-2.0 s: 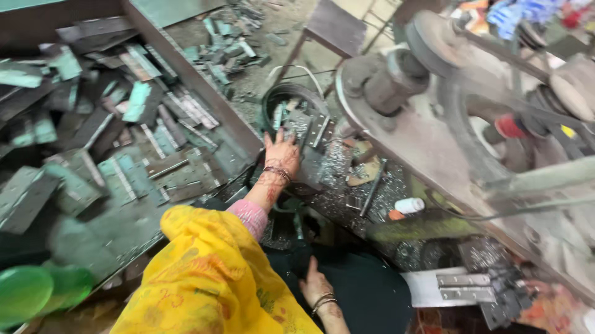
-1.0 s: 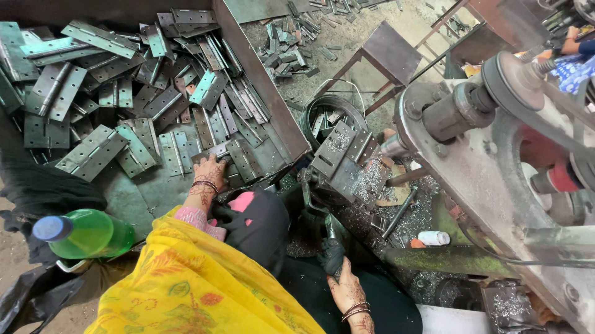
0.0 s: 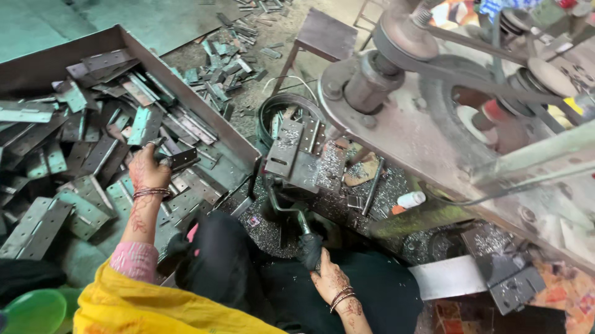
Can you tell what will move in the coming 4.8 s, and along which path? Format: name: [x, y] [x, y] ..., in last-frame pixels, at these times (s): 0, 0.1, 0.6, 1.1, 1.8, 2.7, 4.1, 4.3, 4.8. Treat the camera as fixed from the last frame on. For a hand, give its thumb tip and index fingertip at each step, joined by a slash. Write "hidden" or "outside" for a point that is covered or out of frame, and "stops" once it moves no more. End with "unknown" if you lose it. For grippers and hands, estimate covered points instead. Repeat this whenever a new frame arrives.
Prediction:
cloth-wrapped drill press lever: [310, 250] [309, 249] [307, 248] [311, 242] [296, 261] [297, 262] [296, 258] [301, 260] [307, 249]
steel butt hinge: [180, 161] [207, 152] [302, 170] [304, 168] [305, 161] [304, 154] [312, 130] [309, 137] [302, 165]
left hand: [166, 162]/[158, 147] [187, 152]/[179, 135] [285, 181]/[289, 169] [288, 189]/[291, 181] [291, 185]/[293, 180] [295, 176]/[296, 167] [296, 159]/[299, 153] [295, 165]/[297, 160] [289, 199]/[290, 193]
right hand: [312, 273]/[324, 246] [310, 273]/[322, 245] [307, 274]/[320, 245] [312, 268]/[325, 240] [297, 281]/[311, 257] [300, 282]/[315, 256] [297, 288]/[311, 262] [305, 286]/[316, 259] [310, 274]/[321, 246]

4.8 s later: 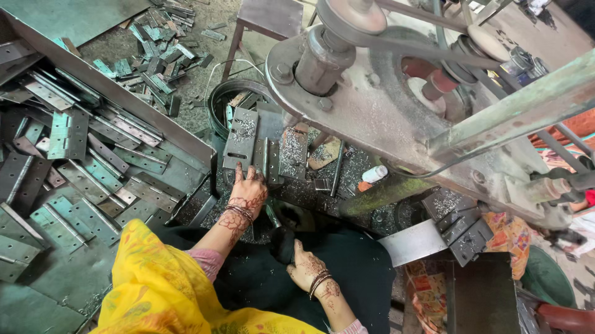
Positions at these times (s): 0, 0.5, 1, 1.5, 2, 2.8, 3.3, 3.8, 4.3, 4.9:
cloth-wrapped drill press lever: [283, 244] [282, 248] [286, 250] [286, 250] [277, 241] [278, 250] [269, 259] [273, 260] [281, 249] [278, 260]
steel butt hinge: [266, 160] [266, 169] [292, 175] [275, 175] [268, 166] [265, 157] [266, 149] [269, 138] [273, 133] [276, 125]
left hand: [257, 196]/[258, 189] [265, 190]/[265, 185] [264, 165]/[269, 158] [253, 172]/[255, 161] [259, 185]/[260, 181] [256, 179]/[255, 176] [257, 171]/[258, 166] [264, 160]/[263, 160] [262, 169]/[262, 165] [266, 161]/[266, 153]
right hand: [289, 268]/[297, 238] [289, 272]/[297, 241] [304, 200]/[310, 185] [282, 202]/[283, 186] [274, 232]/[282, 207] [274, 271]/[294, 240] [274, 278]/[285, 252] [284, 283]/[290, 252] [289, 274]/[298, 243] [284, 276]/[294, 251]

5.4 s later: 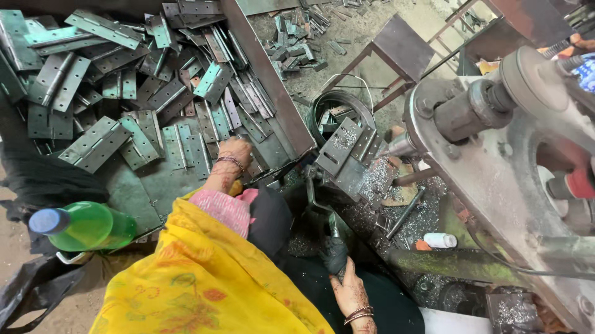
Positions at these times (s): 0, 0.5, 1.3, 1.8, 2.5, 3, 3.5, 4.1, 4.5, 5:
cloth-wrapped drill press lever: [335, 254] [336, 253] [331, 252] [332, 251] [320, 259] [325, 254] [311, 255] [305, 263] [326, 258] [310, 262]
steel butt hinge: hidden [225, 161] [218, 149] [351, 175] [356, 168] [358, 160] [360, 154] [362, 154] [367, 149] [371, 145]
left hand: [247, 160]/[248, 153] [230, 177]/[233, 164] [214, 150]/[208, 129] [353, 205]/[358, 197] [339, 184]/[340, 182] [339, 184]/[339, 178] [343, 176]/[342, 172] [346, 171]/[347, 166] [348, 172]/[350, 164] [352, 165]/[354, 158]
right hand: [331, 277]/[347, 254] [332, 275]/[348, 254] [328, 275]/[348, 253] [330, 274]/[349, 253] [318, 284]/[338, 261] [324, 280]/[342, 258] [308, 277]/[328, 258] [303, 280]/[324, 262] [326, 285]/[343, 262] [311, 287]/[328, 268]

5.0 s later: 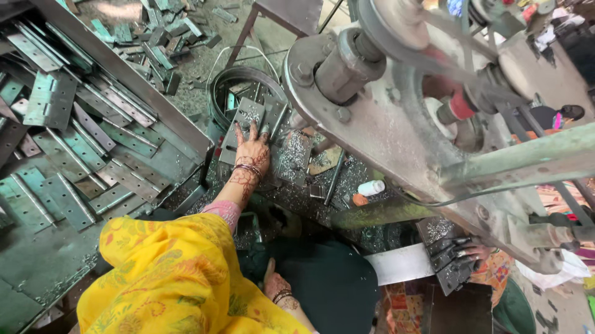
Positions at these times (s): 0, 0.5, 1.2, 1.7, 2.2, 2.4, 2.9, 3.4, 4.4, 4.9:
cloth-wrapped drill press lever: [258, 262] [269, 255] [274, 253] [272, 255] [272, 252] [273, 256] [261, 260] [272, 254] [259, 266] [267, 262]
steel butt hinge: [277, 125] [264, 160] [273, 171] [271, 172] [266, 160] [268, 158] [268, 154] [268, 149] [275, 140] [273, 129]
left hand: [264, 153]/[265, 144] [254, 191]/[253, 185] [258, 179]/[264, 166] [250, 156]/[251, 144] [259, 181]/[259, 174] [258, 180]/[259, 176] [257, 178]/[259, 171] [259, 172]/[261, 165] [265, 168]/[261, 161] [260, 161]/[262, 150]
right hand: [266, 288]/[277, 261] [272, 278]/[284, 249] [284, 252]/[292, 233] [289, 198]/[291, 189] [271, 258]/[290, 229] [269, 281]/[289, 250] [261, 284]/[278, 256] [278, 281]/[290, 251] [257, 285]/[273, 257] [268, 288]/[281, 257]

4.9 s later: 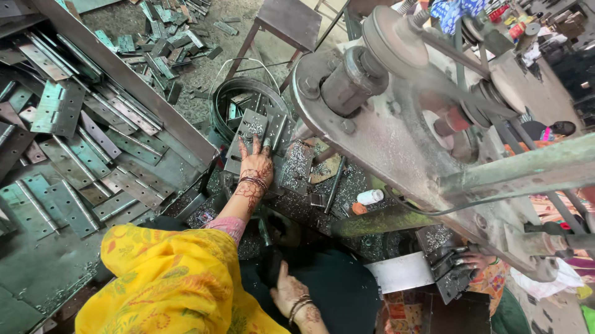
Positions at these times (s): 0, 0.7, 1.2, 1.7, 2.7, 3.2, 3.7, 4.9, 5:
cloth-wrapped drill press lever: [270, 265] [283, 251] [282, 248] [282, 251] [273, 252] [270, 252] [260, 264] [261, 265] [255, 266]
steel butt hinge: hidden [127, 210] [130, 205] [133, 199] [266, 160] [270, 158] [271, 155] [275, 139] [272, 138]
left hand: [265, 165]/[266, 155] [212, 166]/[210, 154] [133, 212]/[132, 199] [158, 178]/[126, 174] [255, 194]/[268, 181] [256, 184]/[265, 178] [262, 179]/[262, 176] [265, 162]/[264, 159] [262, 163]/[263, 156]
right hand: [271, 291]/[284, 261] [284, 274]/[293, 248] [283, 271]/[293, 244] [282, 275]/[293, 247] [276, 277]/[289, 247] [276, 278]/[289, 247] [264, 284]/[279, 256] [266, 288]/[279, 259] [258, 284]/[273, 256]

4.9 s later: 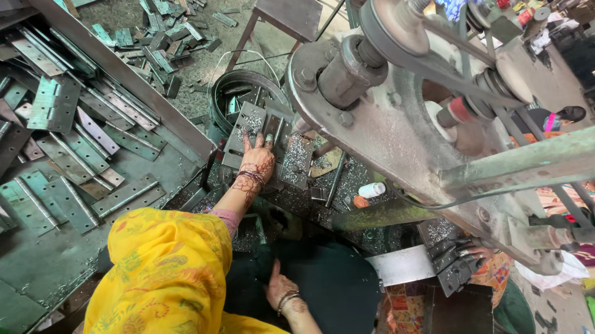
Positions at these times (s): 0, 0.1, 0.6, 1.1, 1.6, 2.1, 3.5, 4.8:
cloth-wrapped drill press lever: [264, 263] [258, 264] [272, 256] [266, 262] [274, 252] [276, 254] [267, 258] [271, 254]
steel butt hinge: [277, 136] [274, 135] [278, 130] [280, 126] [269, 163] [272, 176] [270, 155] [271, 147]
left hand: [267, 160]/[267, 156] [264, 161]/[265, 154] [265, 160]/[267, 147] [265, 151]/[268, 141] [258, 194]/[259, 181] [266, 180]/[270, 169] [258, 184]/[259, 175] [261, 169]/[261, 161]
right hand: [269, 287]/[282, 257] [261, 282]/[276, 254] [278, 283]/[290, 253] [267, 284]/[282, 255] [279, 277]/[290, 246] [286, 256]/[296, 237] [268, 284]/[286, 243] [276, 280]/[288, 237]

